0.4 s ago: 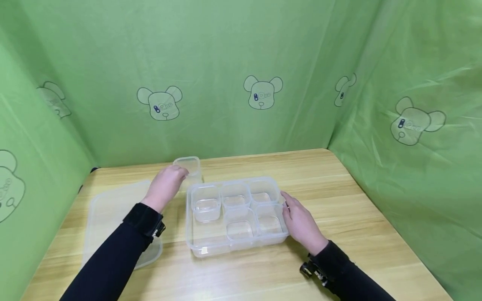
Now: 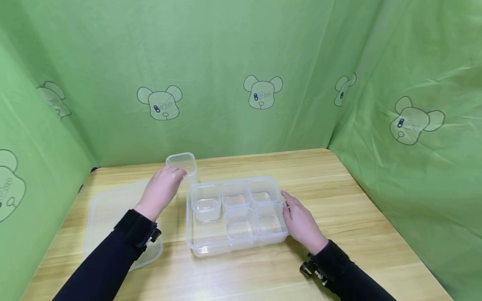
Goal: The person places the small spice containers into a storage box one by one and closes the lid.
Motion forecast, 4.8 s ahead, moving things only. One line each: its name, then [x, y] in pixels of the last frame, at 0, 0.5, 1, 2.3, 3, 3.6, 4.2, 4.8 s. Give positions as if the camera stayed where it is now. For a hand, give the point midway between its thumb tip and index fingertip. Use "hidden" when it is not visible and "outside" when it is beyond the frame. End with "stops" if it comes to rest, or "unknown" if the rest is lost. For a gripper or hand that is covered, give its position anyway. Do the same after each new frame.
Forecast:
small clear spice container: [183, 168] [179, 171] [183, 178] [205, 210] [206, 218] [207, 223] [208, 227] [208, 228]
left hand: [196, 176] [190, 178] [195, 188] [216, 223] [217, 229] [220, 233] [223, 236] [220, 234]

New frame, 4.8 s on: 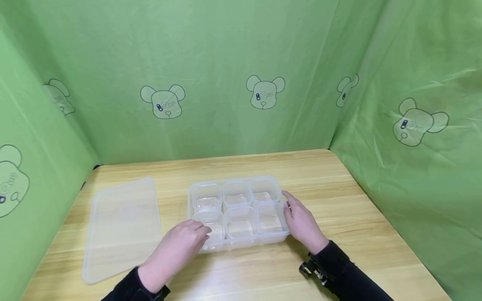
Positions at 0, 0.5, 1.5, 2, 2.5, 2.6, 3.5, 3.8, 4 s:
left hand: [221, 233] [189, 218] [117, 219] [107, 232] [106, 235] [105, 235] [100, 246] [100, 245] unknown

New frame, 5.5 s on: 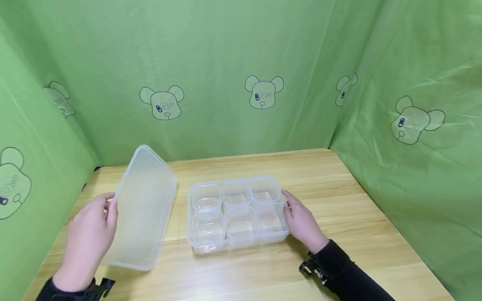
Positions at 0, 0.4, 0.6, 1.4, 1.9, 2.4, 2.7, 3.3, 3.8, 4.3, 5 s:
translucent plastic lid: [142, 209] [151, 190] [160, 184] [201, 181] [219, 188] [226, 204] [228, 206] [229, 208] [229, 209] [228, 208] [232, 205]
left hand: [128, 197] [143, 185] [151, 183] [199, 192] [216, 205] [229, 224] [233, 232] [214, 213] [194, 205] [188, 210] [192, 208]
right hand: [295, 196] [294, 196] [294, 196] [294, 195] [294, 195] [294, 195] [294, 195] [294, 195] [294, 195] [284, 199] [289, 195]

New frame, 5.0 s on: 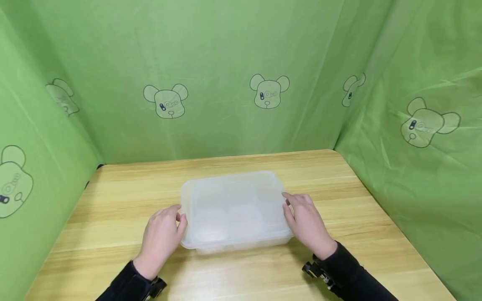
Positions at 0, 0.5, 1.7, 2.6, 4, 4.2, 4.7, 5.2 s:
left hand: [194, 210] [200, 208] [204, 208] [203, 209] [205, 208] [204, 207] stops

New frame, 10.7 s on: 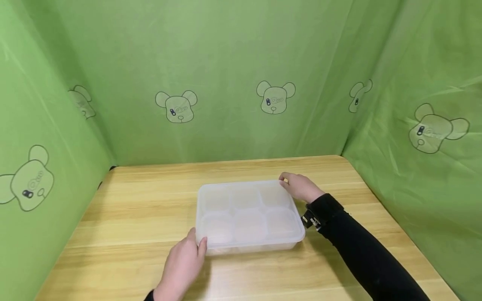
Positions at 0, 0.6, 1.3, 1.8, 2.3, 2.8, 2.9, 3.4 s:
left hand: [212, 232] [211, 224] [214, 208] [219, 192] [224, 181] [226, 177] stops
right hand: [291, 181] [297, 186] [310, 203] [317, 215] [315, 223] [309, 232] stops

